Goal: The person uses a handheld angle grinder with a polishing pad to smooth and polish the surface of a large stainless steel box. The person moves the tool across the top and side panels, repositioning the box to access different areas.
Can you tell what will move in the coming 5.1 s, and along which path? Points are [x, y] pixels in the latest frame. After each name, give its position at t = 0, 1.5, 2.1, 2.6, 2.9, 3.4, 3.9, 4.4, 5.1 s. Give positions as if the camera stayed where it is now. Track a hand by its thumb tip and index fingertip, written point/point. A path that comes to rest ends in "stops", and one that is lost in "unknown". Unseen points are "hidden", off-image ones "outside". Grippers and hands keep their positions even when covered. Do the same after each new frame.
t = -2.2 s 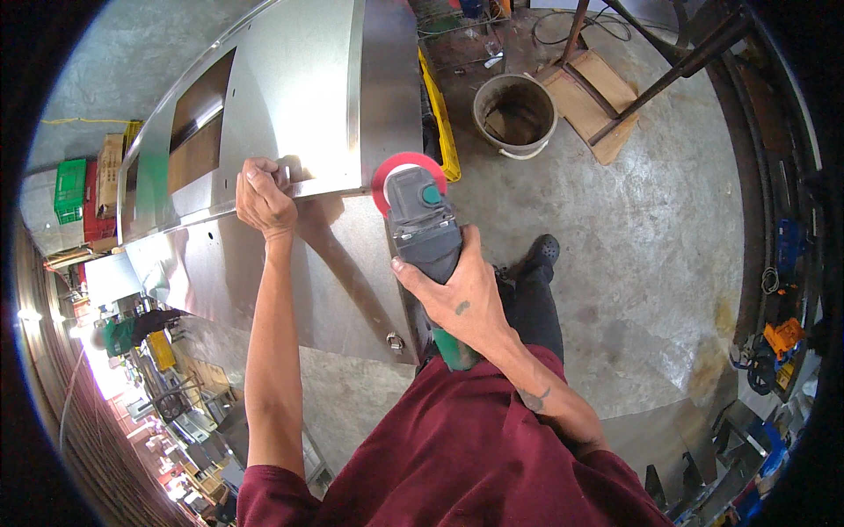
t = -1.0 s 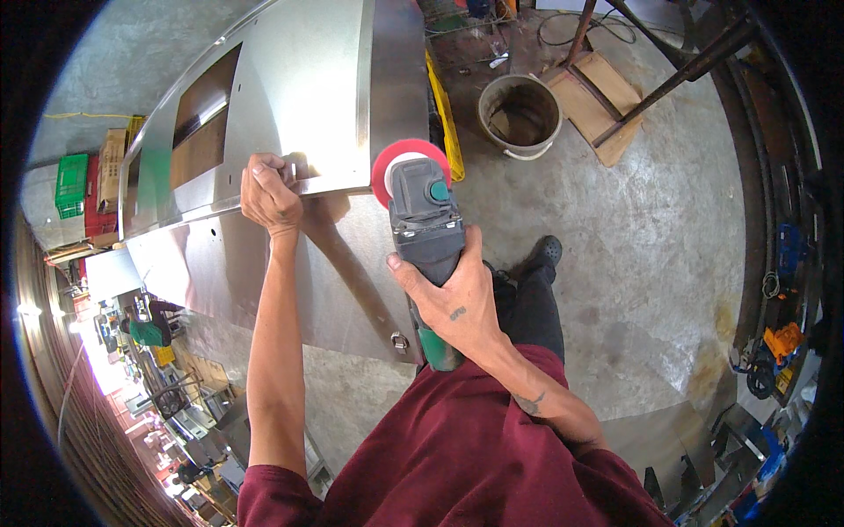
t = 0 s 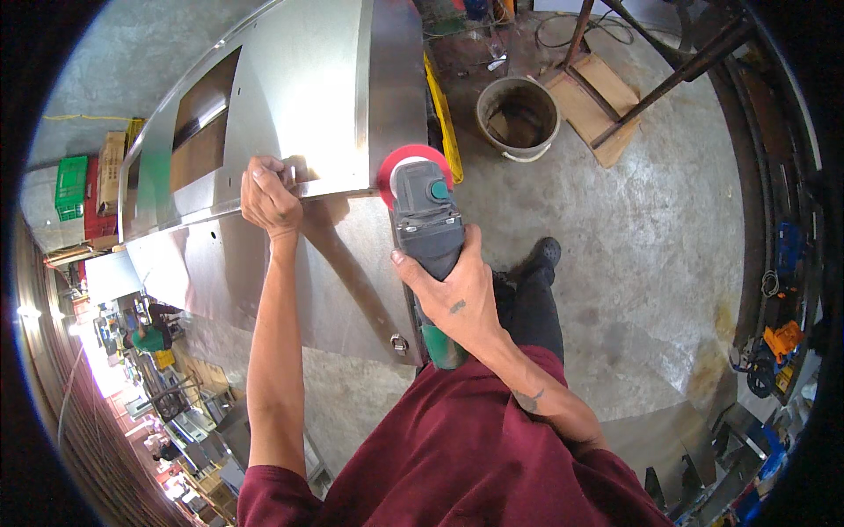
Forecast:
grey and green angle grinder with red polishing pad: [429, 240] [434, 241] [429, 241] [502, 240] [537, 254] [571, 236] [574, 222] [546, 260] [517, 198]
left hand: [256, 168]/[279, 166] [258, 168]/[281, 166] [258, 168]/[279, 167] [260, 165]/[277, 168] [330, 194]/[318, 180] [354, 192]/[326, 180] [322, 214]/[308, 191] [413, 302]/[377, 281] [395, 330]/[388, 322]
right hand: [397, 258]/[445, 241] [401, 254]/[443, 244] [395, 256]/[442, 243] [476, 236]/[503, 235] [519, 252]/[534, 255] [557, 237]/[566, 242] [562, 225]/[572, 222] [531, 273]/[539, 255] [509, 209]/[510, 200]

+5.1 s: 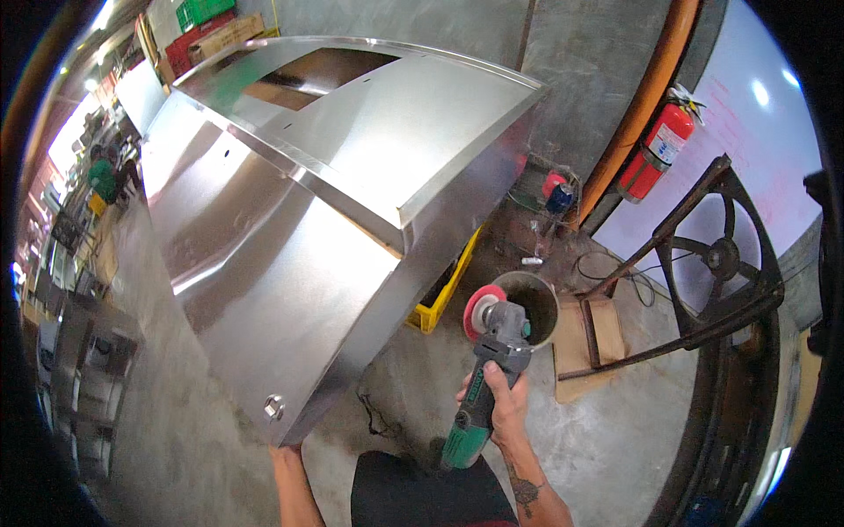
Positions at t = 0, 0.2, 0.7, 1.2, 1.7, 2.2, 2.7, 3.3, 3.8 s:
grey and green angle grinder with red polishing pad: [497, 361] [493, 337] [470, 331] [452, 310] [449, 299] [444, 304] [437, 310] [441, 313] [441, 315]
left hand: [275, 395]/[275, 383] [282, 393]/[267, 378] [281, 379]/[250, 364] [241, 380]/[249, 356] stops
right hand: [487, 364]/[486, 360] [482, 342]/[483, 332] [443, 344]/[461, 319] [417, 324]/[458, 297] [412, 310]/[464, 290] [410, 319]/[461, 293] [405, 327]/[454, 301] [409, 330]/[456, 302] [409, 334]/[452, 301]

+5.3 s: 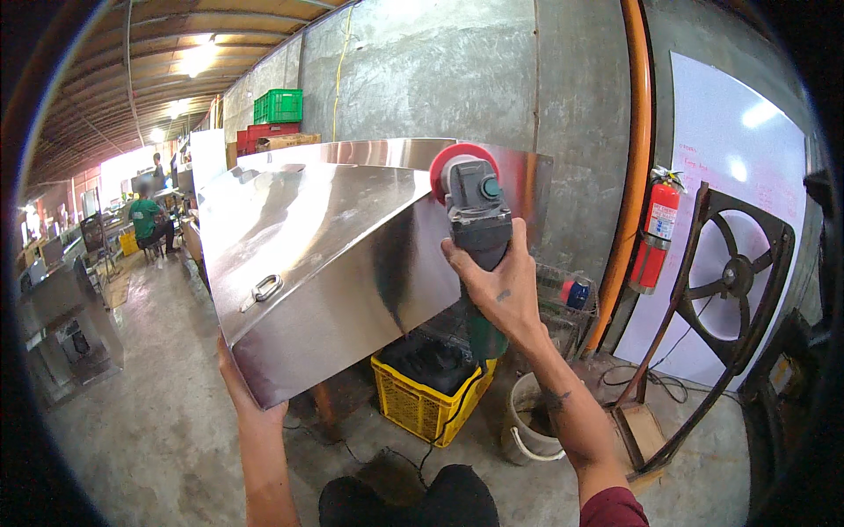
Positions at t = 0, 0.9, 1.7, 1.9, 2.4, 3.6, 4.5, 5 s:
grey and green angle grinder with red polishing pad: [479, 233] [480, 235] [466, 264] [437, 286] [430, 285] [390, 320] [391, 319] [357, 354]
right hand: [448, 247]/[490, 233] [447, 250]/[483, 235] [431, 280]/[473, 264] [404, 308]/[455, 282] [398, 310]/[437, 278] [359, 355]/[415, 312] [352, 350]/[409, 317] [331, 392]/[381, 347]

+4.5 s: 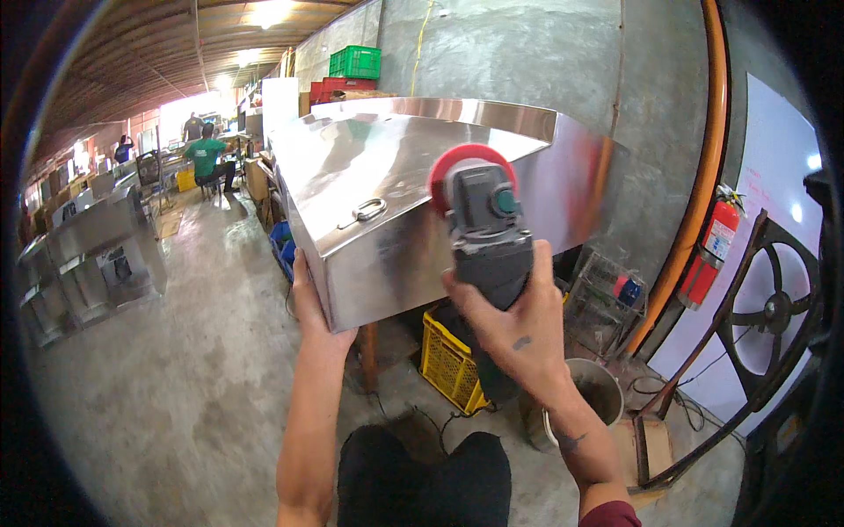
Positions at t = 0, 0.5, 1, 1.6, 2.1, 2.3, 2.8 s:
grey and green angle grinder with red polishing pad: [491, 256] [452, 284] [445, 286] [440, 293] [466, 280] [410, 312] [459, 292]
right hand: [450, 278]/[506, 258] [418, 317]/[476, 281] [412, 325]/[465, 284] [403, 331]/[468, 291] [419, 310]/[484, 280] [381, 352]/[440, 309] [416, 319]/[473, 292]

